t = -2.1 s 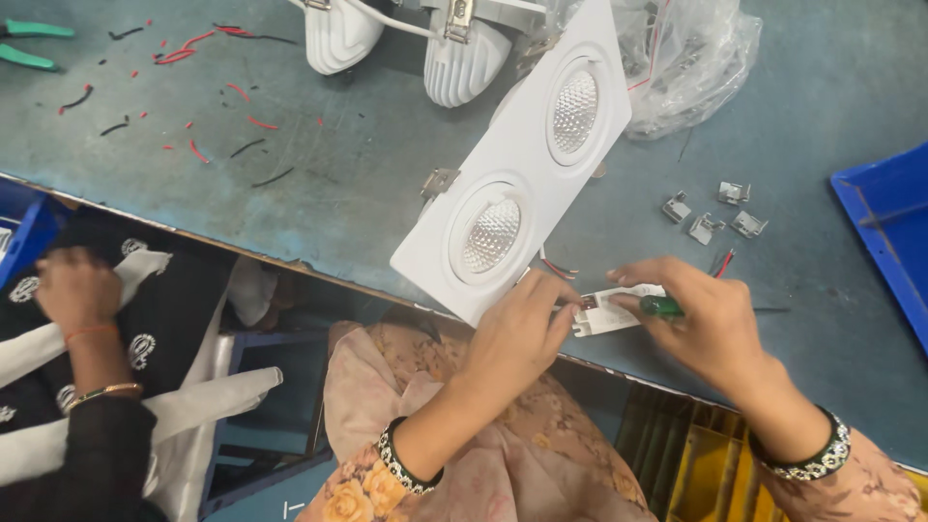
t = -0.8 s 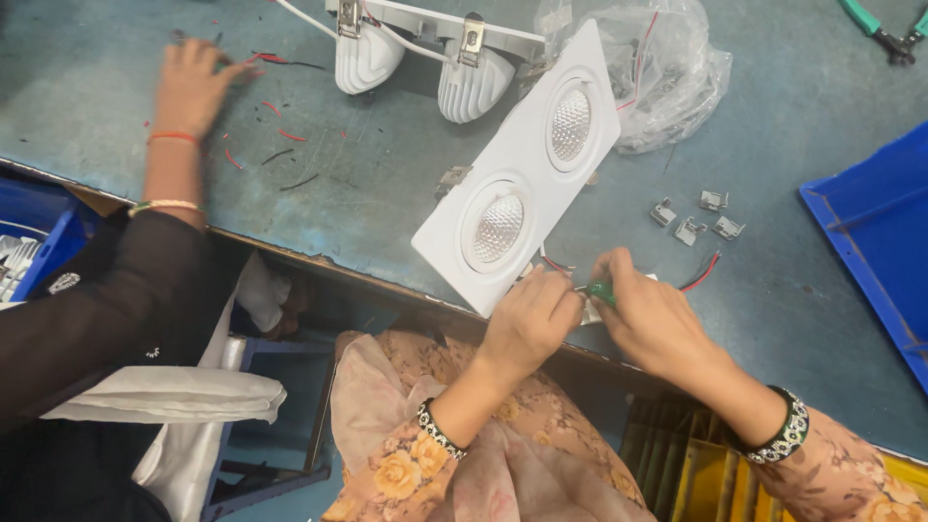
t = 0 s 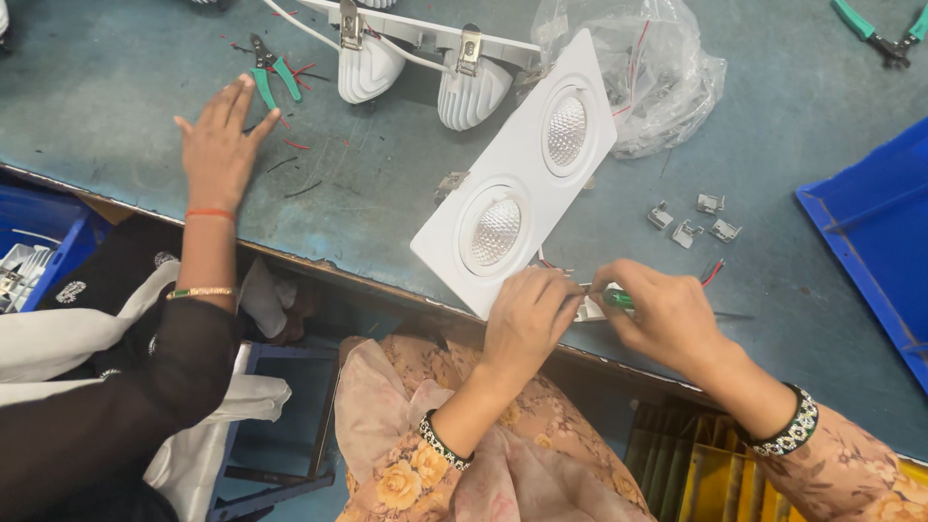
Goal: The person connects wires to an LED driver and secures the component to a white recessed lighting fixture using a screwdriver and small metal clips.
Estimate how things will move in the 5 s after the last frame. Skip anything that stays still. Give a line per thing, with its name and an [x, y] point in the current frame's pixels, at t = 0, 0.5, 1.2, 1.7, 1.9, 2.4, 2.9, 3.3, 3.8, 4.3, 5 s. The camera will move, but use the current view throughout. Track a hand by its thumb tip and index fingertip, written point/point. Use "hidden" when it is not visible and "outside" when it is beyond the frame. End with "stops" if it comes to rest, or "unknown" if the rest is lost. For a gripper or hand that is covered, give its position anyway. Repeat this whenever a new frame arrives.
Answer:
green-handled screwdriver: [626, 302] [747, 246] [789, 251] [786, 250] [786, 250] [746, 241] [759, 255] [762, 266] [778, 288] [663, 281] [803, 263]
white LED driver: [597, 309] [621, 299] [621, 295] stops
left hand: [576, 300]/[571, 289] [573, 301]/[570, 293] [570, 296]/[569, 285] [569, 297]/[570, 284] [569, 298]/[570, 285] [568, 308]/[573, 289] [565, 314]/[571, 300] [563, 315]/[568, 303] [563, 321]/[564, 311] [577, 307]/[583, 292] [576, 300]/[590, 278]
right hand: [600, 299]/[604, 282] [781, 240]/[719, 232] [891, 223]/[773, 273] [889, 224]/[771, 274] [882, 224]/[769, 275] [839, 213]/[731, 275] [861, 230]/[743, 288] [856, 242]/[745, 299] [795, 290]/[752, 311] [763, 317]/[774, 313] [871, 258]/[779, 287]

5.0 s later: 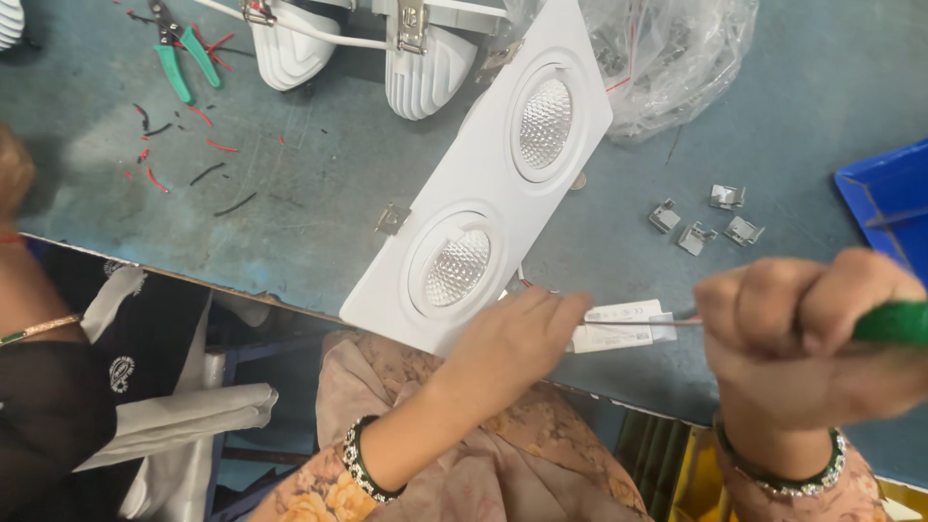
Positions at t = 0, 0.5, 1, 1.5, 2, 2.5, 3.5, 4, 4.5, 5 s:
green-handled screwdriver: [863, 322] [873, 275] [793, 302] stops
white LED driver: [619, 326] [616, 330] [617, 329] [615, 334] [610, 339] [610, 339] [582, 337] [580, 336] [597, 331] [591, 342]
small grey clip: [742, 231] [742, 231] [746, 231] [742, 242] [606, 465] [578, 407] [555, 333] [553, 333] [554, 342] [548, 354]
left hand: [561, 330]/[577, 304] [556, 386]/[549, 349] [588, 352]/[568, 299] [584, 355]/[564, 307] [587, 464]/[582, 410] [562, 399]/[567, 388] [566, 361]/[536, 309] [565, 359]/[534, 306] [565, 356]/[551, 311] [565, 363]/[560, 322]
right hand: outside/[823, 344] [762, 360]/[783, 353] [753, 265]/[758, 234] [748, 251]/[752, 236] [637, 458]/[623, 435] [589, 420]/[585, 383] [587, 343]/[563, 308] [576, 336]/[560, 309] [585, 338]/[581, 302] [569, 370]/[584, 318]

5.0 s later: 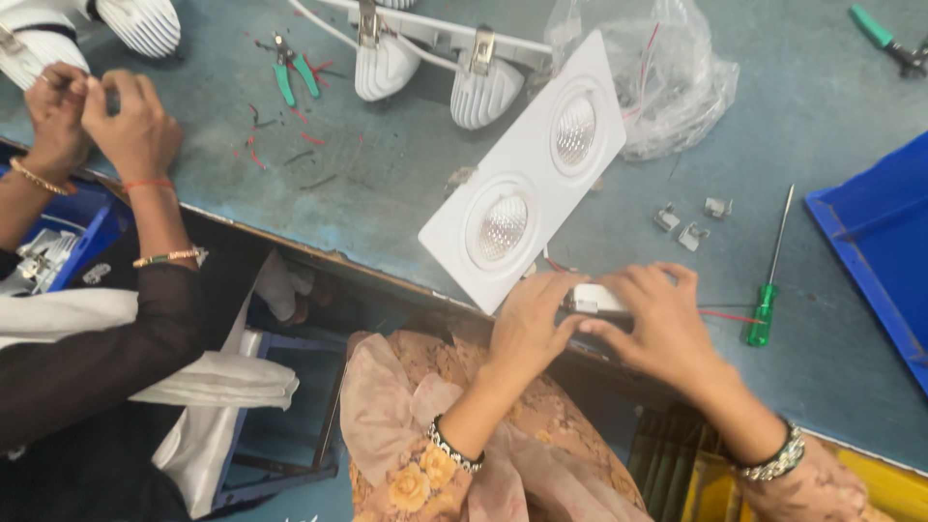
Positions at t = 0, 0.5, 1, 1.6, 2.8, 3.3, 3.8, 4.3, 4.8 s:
left hand: [583, 317]/[582, 276] [580, 312]/[576, 281] [575, 309]/[576, 283] [573, 309]/[576, 282] [580, 318]/[580, 285] [590, 323]/[577, 291] [591, 327]/[590, 291] [619, 243]/[616, 223] [614, 231]/[611, 226]
right hand: [586, 325]/[600, 282] [575, 316]/[594, 287] [570, 310]/[593, 292] [569, 304]/[594, 290] [576, 312]/[597, 296] [562, 277]/[567, 259] [628, 230]/[630, 221] stops

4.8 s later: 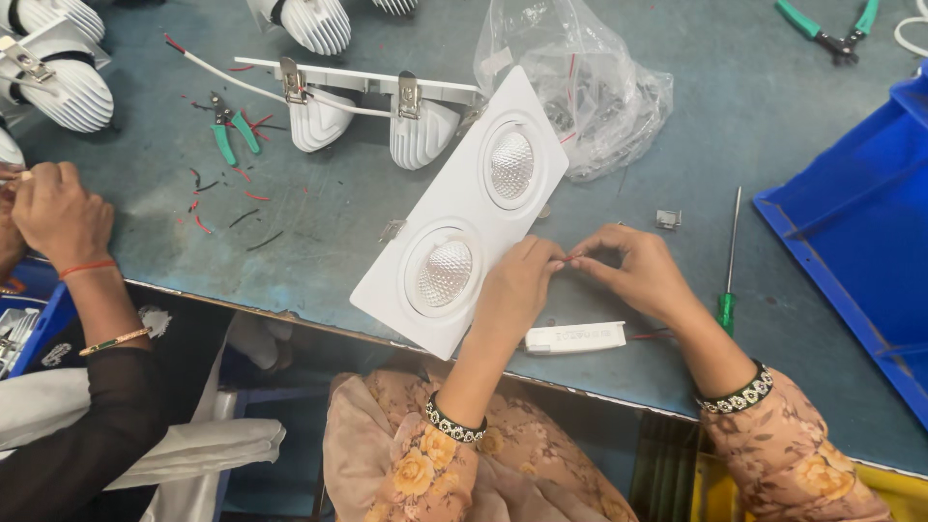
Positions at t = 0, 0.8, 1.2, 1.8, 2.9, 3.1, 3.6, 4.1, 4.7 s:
right hand: [579, 262]/[578, 252] [600, 241]/[603, 239] [579, 262]/[576, 243] [585, 258]/[590, 253] [590, 265]/[595, 258] [597, 256]/[600, 251] [573, 255]/[571, 247] [625, 219]/[627, 219] outside

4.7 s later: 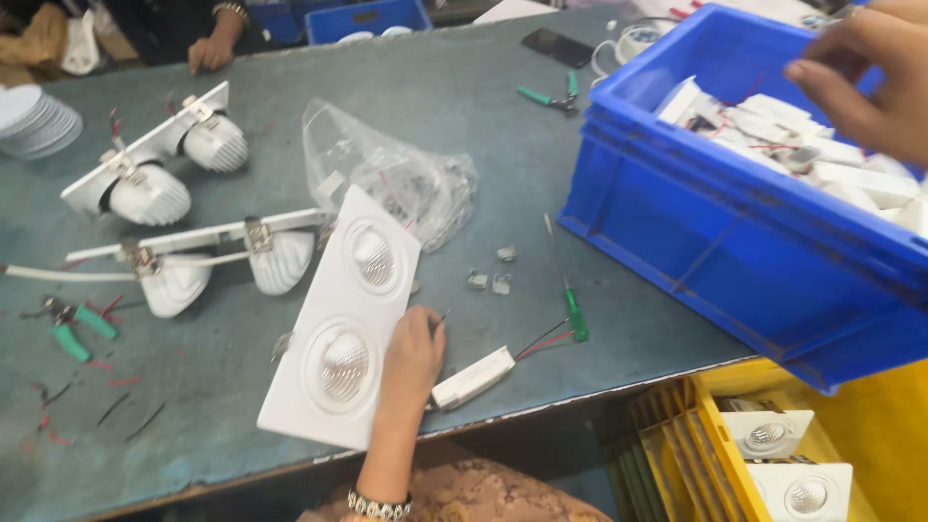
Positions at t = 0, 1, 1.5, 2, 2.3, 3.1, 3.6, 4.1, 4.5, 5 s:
green-handled screwdriver: [568, 291] [568, 291] [568, 291] [568, 291] [568, 291] [568, 291] [568, 291] [568, 291] [582, 285] [493, 296]
white LED driver: hidden hidden [570, 297] [533, 335] [528, 336] [501, 334] [478, 341] stops
left hand: [440, 326]/[431, 321] [442, 328]/[434, 322] [438, 336]/[435, 326] [433, 333]/[426, 328] [434, 336]/[428, 330] [431, 344]/[425, 339] [433, 348]/[429, 341] [435, 347]/[434, 342] stops

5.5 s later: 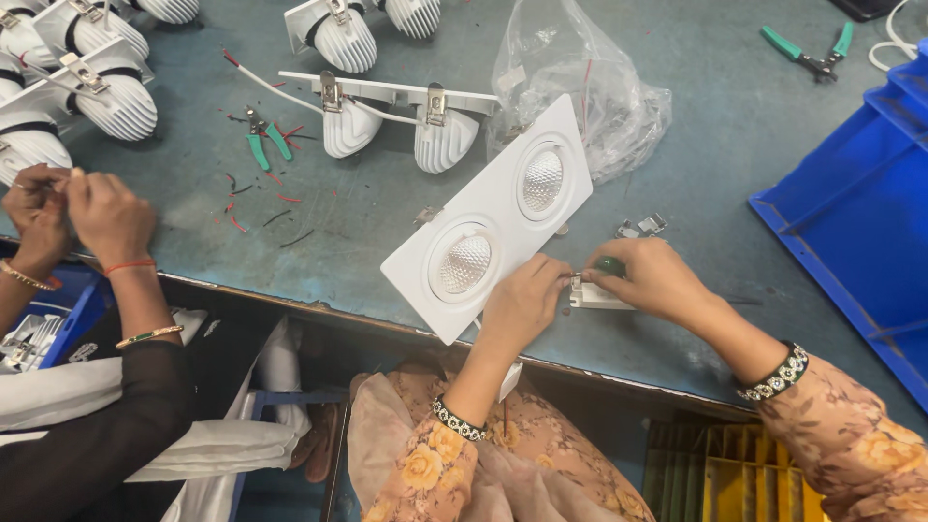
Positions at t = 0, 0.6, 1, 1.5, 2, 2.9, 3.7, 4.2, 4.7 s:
green-handled screwdriver: [612, 267] [717, 176] [721, 114] [656, 112] [650, 107] [677, 122] [683, 128] [697, 117] [684, 118]
right hand: [590, 277]/[591, 269] [754, 215]/[717, 221] [858, 117]/[776, 201] [775, 125]/[724, 208] [776, 131]/[721, 213] [740, 126]/[705, 208] [732, 136]/[698, 213] [764, 125]/[718, 209] [749, 128]/[709, 212]

